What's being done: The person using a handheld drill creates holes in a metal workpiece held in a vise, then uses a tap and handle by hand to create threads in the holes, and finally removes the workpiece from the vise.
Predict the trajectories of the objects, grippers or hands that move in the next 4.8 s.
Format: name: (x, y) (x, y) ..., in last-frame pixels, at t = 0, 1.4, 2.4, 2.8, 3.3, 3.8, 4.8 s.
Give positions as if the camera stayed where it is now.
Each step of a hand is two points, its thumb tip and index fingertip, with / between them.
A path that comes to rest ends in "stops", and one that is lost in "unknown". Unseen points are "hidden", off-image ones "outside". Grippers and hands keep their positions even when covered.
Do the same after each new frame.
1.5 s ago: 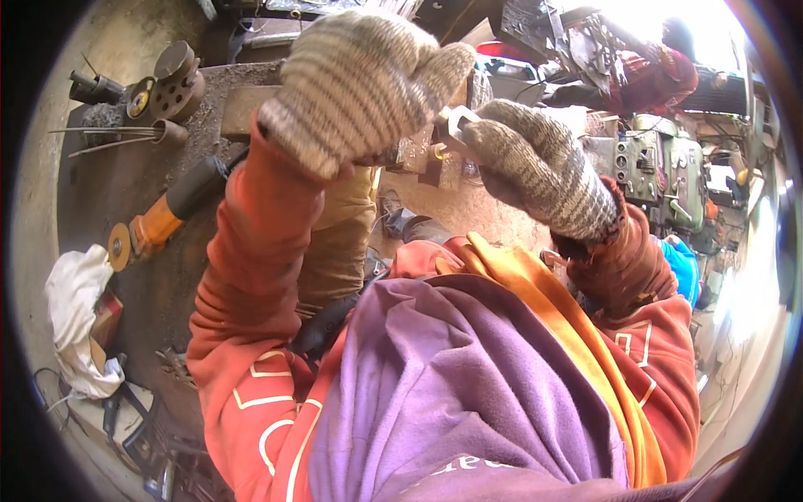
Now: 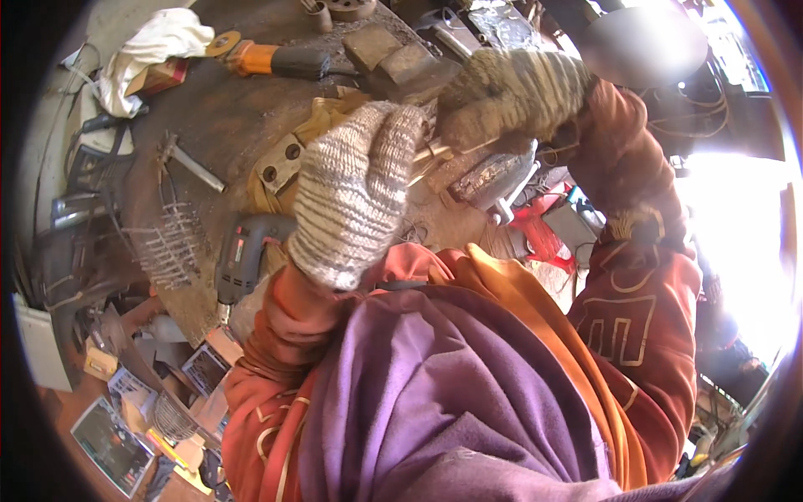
metal tap wrench with tap: (430, 129) (426, 141) (483, 150) (406, 101) (422, 112) (460, 130) (457, 144)
left hand: (414, 142)/(405, 116) (437, 161)/(453, 135) (548, 143)/(531, 126) (444, 173)/(449, 142) (425, 180)/(441, 153) (505, 91)/(503, 81) (402, 106)/(419, 76)
right hand: (452, 132)/(417, 111) (408, 102)/(422, 96) (485, 160)/(463, 169) (424, 96)/(428, 39) (451, 114)/(432, 96) (452, 151)/(439, 172) (467, 64)/(460, 38)

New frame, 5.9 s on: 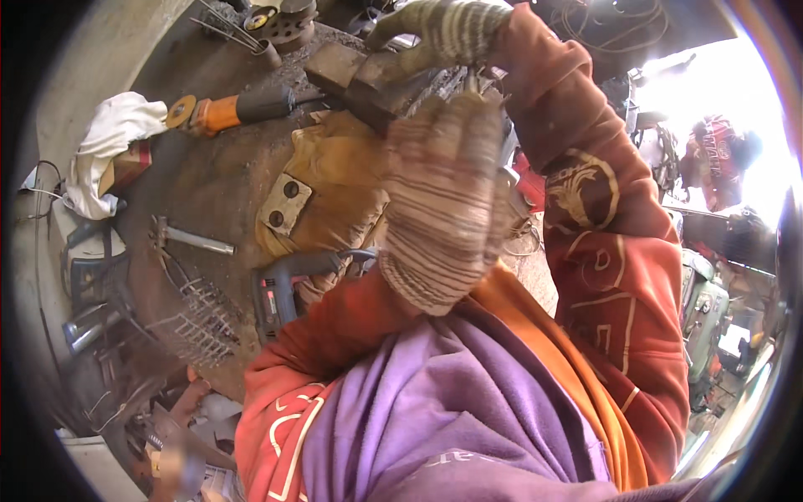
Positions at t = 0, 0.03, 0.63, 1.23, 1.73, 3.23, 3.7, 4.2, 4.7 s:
metal tap wrench with tap: (474, 100) (472, 106) (468, 115) (464, 122) (475, 118) (465, 126) (448, 114) (469, 119) (477, 117)
left hand: (468, 166)/(472, 116) (464, 161)/(465, 111) (481, 53)/(495, 34) (399, 73)/(415, 38) (450, 125)/(453, 68) (430, 132)/(426, 83) (479, 38)/(487, 16) (414, 115)/(414, 70) (529, 74)/(525, 44)
right hand: (406, 55)/(390, 28) (407, 61)/(390, 36) (388, 161)/(412, 40) (460, 118)/(446, 49) (400, 18)/outside (466, 73)/(440, 38) (499, 64)/(513, 20) (444, 90)/(414, 47) (335, 205)/(387, 51)

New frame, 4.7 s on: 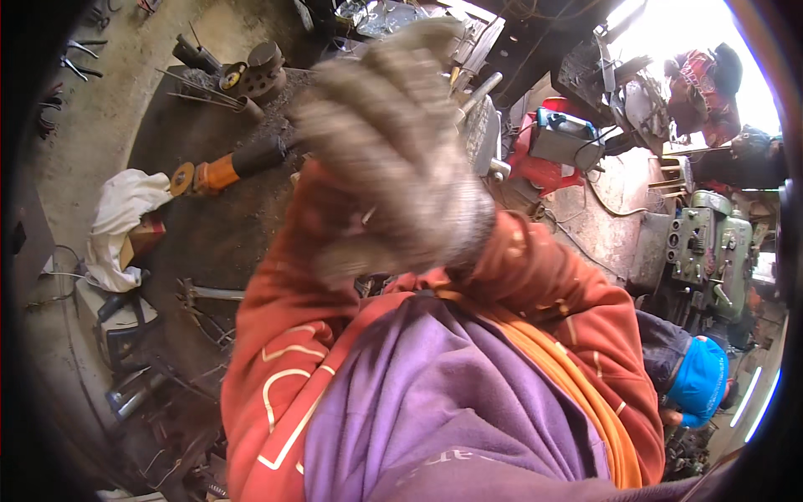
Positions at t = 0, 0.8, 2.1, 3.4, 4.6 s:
metal tap wrench with tap: (452, 123) (418, 126) (439, 123) (446, 120) (419, 131)
left hand: (488, 68)/(478, 40) (522, 73)/(515, 68) (564, 106)/(543, 66) (514, 151)/(506, 129) (452, 216)/(428, 191)
right hand: (336, 238)/(340, 95) (454, 132)/(440, 90) (496, 97)/(441, 100) (422, 182)/(430, 117) (431, 175)/(470, 98)

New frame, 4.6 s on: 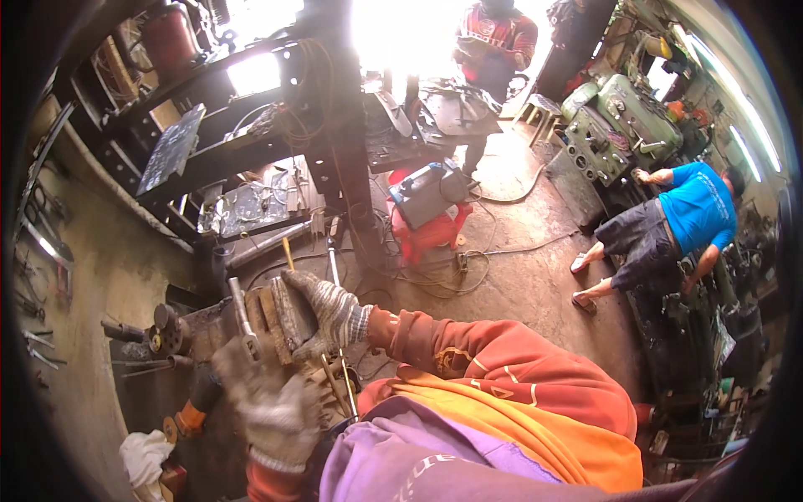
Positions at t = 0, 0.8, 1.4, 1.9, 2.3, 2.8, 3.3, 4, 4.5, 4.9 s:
metal tap wrench with tap: (252, 345) (257, 329) (239, 342) (256, 340) (268, 322) (254, 353) (253, 329) (261, 338) (237, 353) (250, 361)
left hand: (312, 381)/(290, 373) (289, 399)/(277, 380) (311, 395)/(282, 367) (252, 365)/(228, 349) (278, 364)/(240, 342) (278, 342)/(235, 308) (278, 336)/(233, 308) (225, 371)/(224, 352) (329, 345)/(300, 345) (244, 335)/(212, 326)
right hand: (298, 353)/(283, 277) (283, 275)/(270, 299) (295, 265)/(269, 275) (295, 354)/(250, 292) (247, 305)/(235, 282) (289, 406)/(250, 377) (247, 346)/(231, 338) (352, 346)/(314, 326) (305, 349)/(267, 284) (307, 355)/(264, 290)

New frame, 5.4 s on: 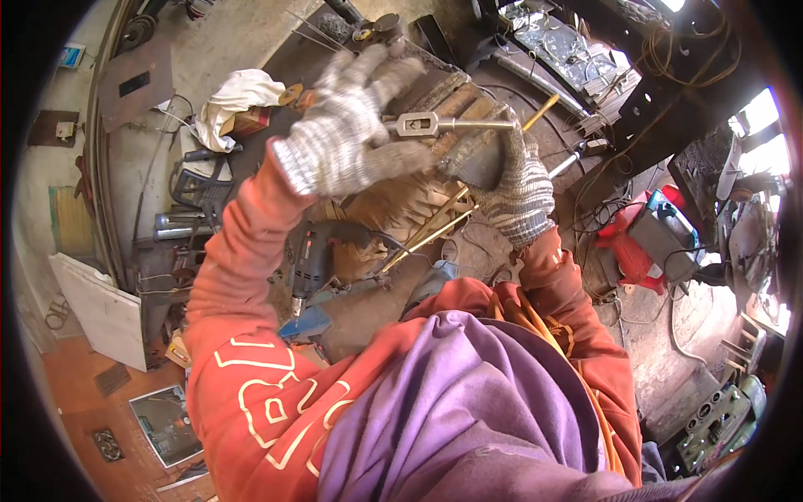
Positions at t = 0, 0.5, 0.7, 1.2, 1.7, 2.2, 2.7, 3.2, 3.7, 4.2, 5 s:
metal tap wrench with tap: (418, 124) (424, 123) (432, 116) (417, 119) (412, 120) (412, 117) (416, 118) (410, 124) (416, 111) (418, 118) (415, 121)
left hand: (415, 171)/(384, 141) (421, 99)/(426, 76) (491, 91)/(496, 70) (473, 217)/(464, 198) (452, 261)/(454, 246) (390, 207)/(402, 188) (452, 94)/(465, 66) (436, 289)/(450, 262) (429, 82)/(417, 66) (397, 175)/(397, 163) (405, 60)/(424, 34)
right hand: (465, 180)/(508, 110) (466, 179)/(513, 111) (464, 181)/(511, 109) (471, 175)/(519, 112) (467, 177)/(510, 107) (465, 175)/(515, 107) (468, 175)/(517, 108) (462, 172)/(514, 104) (468, 174)/(518, 109) (465, 174)/(515, 109) (423, 157)/(432, 125)

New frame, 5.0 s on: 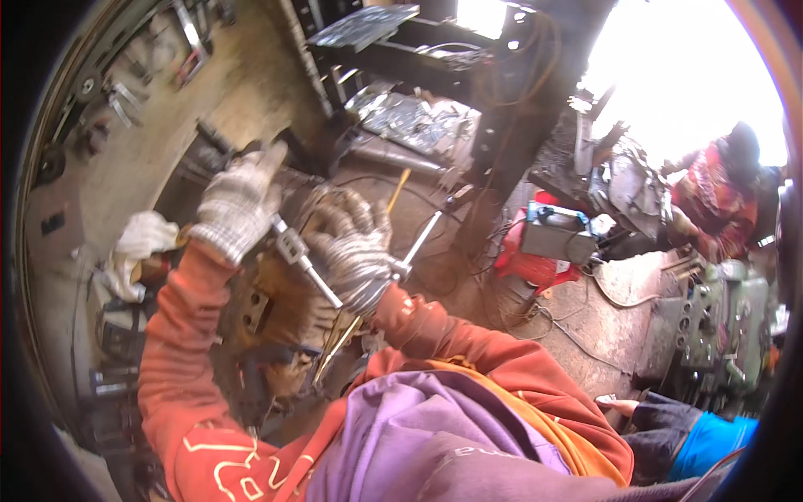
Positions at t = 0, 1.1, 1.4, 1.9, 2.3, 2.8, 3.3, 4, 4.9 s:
metal tap wrench with tap: (290, 243) (287, 248) (292, 248) (297, 237) (302, 241) (286, 243) (296, 234) (298, 239) (298, 223)
left hand: (268, 191)/(278, 163) (307, 204)/(320, 162) (313, 258)/(336, 244) (286, 218)/(305, 161) (317, 203)/(302, 162) (296, 252)/(295, 192) (287, 222)/(291, 190) (308, 251)/(332, 208) (309, 241)/(301, 212)
right hand: (307, 272)/(304, 242) (306, 267)/(306, 234) (308, 271)/(312, 229) (311, 262)/(317, 228) (313, 263)/(311, 233) (312, 261)/(313, 235) (310, 266)/(313, 234) (316, 254)/(316, 222) (319, 255)/(320, 228)

